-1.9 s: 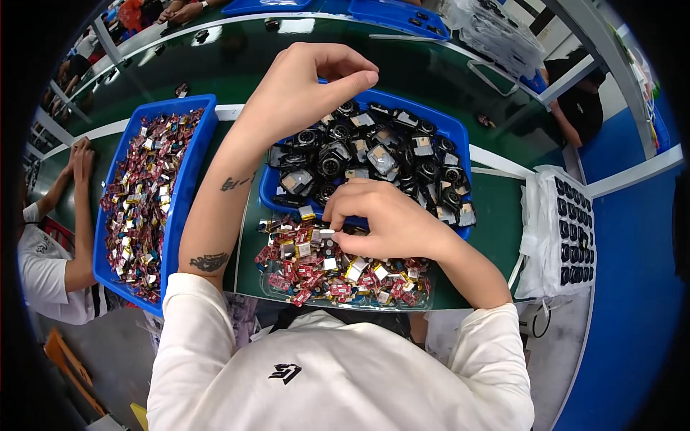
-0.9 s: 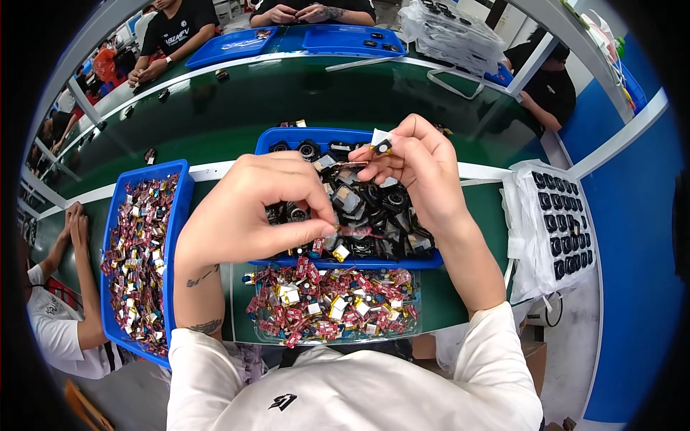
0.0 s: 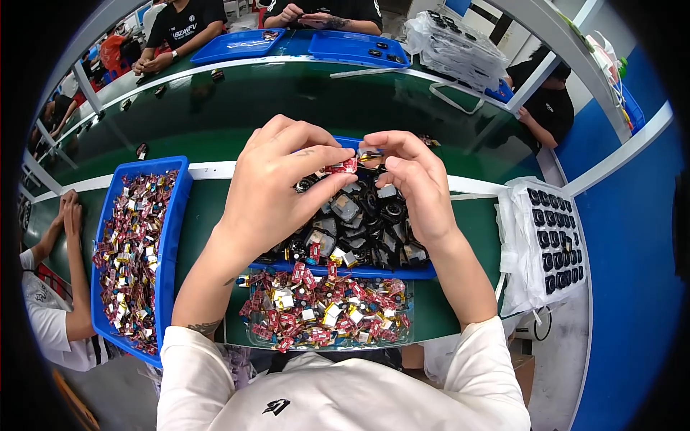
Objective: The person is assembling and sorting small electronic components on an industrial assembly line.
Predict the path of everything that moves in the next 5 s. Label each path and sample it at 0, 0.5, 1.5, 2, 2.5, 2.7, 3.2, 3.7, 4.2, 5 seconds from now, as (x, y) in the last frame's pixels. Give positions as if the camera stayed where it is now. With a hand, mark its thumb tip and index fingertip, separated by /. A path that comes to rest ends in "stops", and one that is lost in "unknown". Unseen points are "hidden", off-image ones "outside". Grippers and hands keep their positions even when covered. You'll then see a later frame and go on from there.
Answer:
red circuit board with wired battery: (342, 167) (332, 169) (298, 152) (296, 164) (314, 173) (312, 171) (336, 171) (353, 163) (360, 159) (467, 159)
black plastic casing: hidden hidden hidden (358, 189) (355, 166) (354, 165) (360, 165) (364, 159) (365, 158) (465, 157)
left hand: (337, 175)/(344, 155) (334, 171)/(335, 161) (324, 154)/(326, 152) (334, 165)/(331, 165) (336, 168)/(338, 163) (335, 165)/(335, 160) (347, 170)/(349, 158) (349, 169)/(343, 161) (354, 162)/(339, 164) (313, 125)/(309, 141)
right hand: (386, 153)/(373, 147) (363, 171)/(354, 178) (384, 170)/(389, 163) (353, 194)/(361, 179) (354, 176)/(355, 152) (355, 173)/(357, 153) (364, 162)/(369, 154) (368, 156)/(362, 145) (367, 161)/(367, 149) (469, 150)/(472, 157)

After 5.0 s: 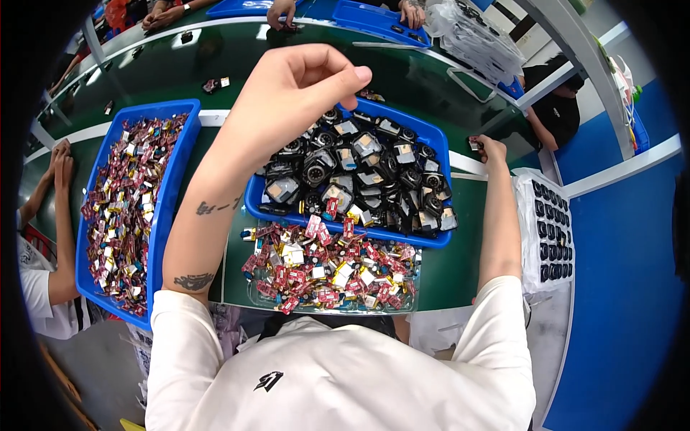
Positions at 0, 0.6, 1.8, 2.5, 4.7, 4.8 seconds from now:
red circuit board with wired battery: (332, 206) (334, 201) (373, 126) (370, 131) (351, 129) (351, 129)
left hand: (370, 73)/(358, 89) (380, 105)/(356, 123) (369, 131)/(380, 117) (381, 137)/(376, 130) (370, 128)/(366, 127) (370, 128)/(367, 127)
right hand: (478, 136)/(479, 143) (338, 204)/(337, 192) (387, 144)/(401, 132) (404, 128)/(404, 130) (384, 139)/(381, 117) (383, 139)/(381, 118)

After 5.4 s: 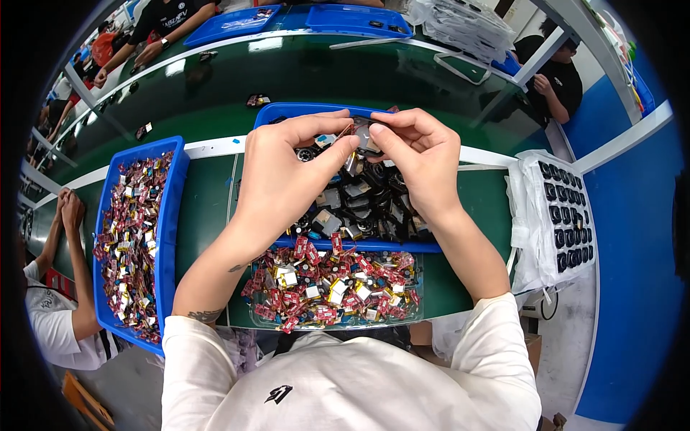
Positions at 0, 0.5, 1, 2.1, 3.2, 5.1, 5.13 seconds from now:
red circuit board with wired battery: (345, 134) (367, 139) (382, 117) (467, 134) stops
black plastic casing: (364, 135) (375, 133) (382, 112) (465, 132) stops
red circuit board with wired battery: (336, 241) (336, 241) (336, 241) (330, 246) (358, 140) (289, 118) (288, 118)
left hand: (347, 141)/(345, 133) (359, 147)/(359, 146) (336, 112)/(325, 116) (342, 124)/(330, 141) (333, 138)/(336, 140) (319, 120)/(318, 121) (318, 121)/(317, 124)
right hand: (374, 129)/(372, 120) (376, 132)/(383, 122) (399, 112)/(397, 98) (339, 244)/(344, 234) (374, 139)/(374, 131) (366, 189)/(360, 173) (369, 190)/(363, 174)

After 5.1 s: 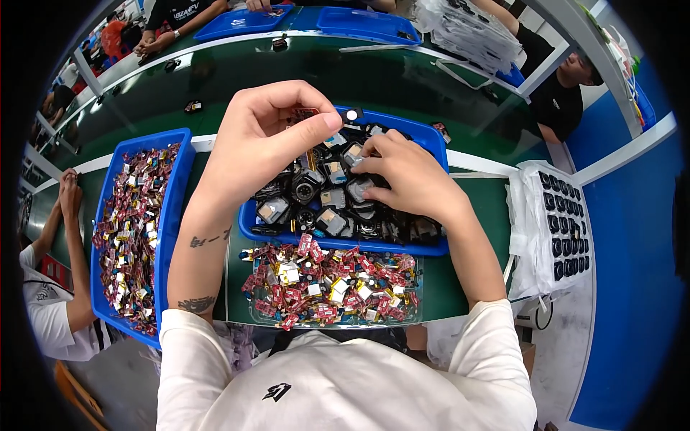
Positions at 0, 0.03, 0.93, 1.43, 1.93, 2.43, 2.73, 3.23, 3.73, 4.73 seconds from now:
red circuit board with wired battery: (307, 114) (307, 114) (324, 151) (323, 152) (322, 151) (357, 141) (364, 139) (375, 140) (372, 139) (481, 137)
black plastic casing: (363, 190) (363, 190) (363, 156) (363, 158) (358, 161) (374, 137) (372, 135) (379, 130) (374, 135) (480, 135)
left hand: (334, 119)/(333, 120) (333, 120)/(331, 122) (345, 156)/(344, 156) (343, 159)/(340, 160) (343, 150)/(339, 150) (357, 148)/(349, 142) (355, 151)/(349, 143) (358, 156)/(353, 157) (361, 147)/(357, 150) (308, 78)/(295, 119)
right hand: (371, 191)/(366, 175) (373, 192)/(369, 176) (354, 166)/(341, 140) (352, 169)/(342, 139) (360, 159)/(345, 138) (387, 134)/(372, 113) (386, 135)/(370, 115) (395, 128)/(385, 109) (381, 141)/(381, 117) (486, 132)/(491, 133)

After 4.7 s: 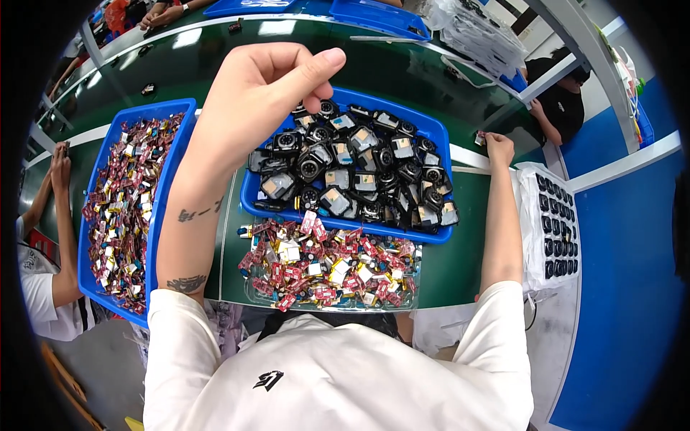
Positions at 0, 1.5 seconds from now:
red circuit board with wired battery: (481, 138) (494, 130)
black plastic casing: (480, 136) (493, 128)
left hand: (344, 54)/(323, 93) (369, 165)/(387, 126)
right hand: (487, 134)/(491, 135) (392, 138)/(386, 125)

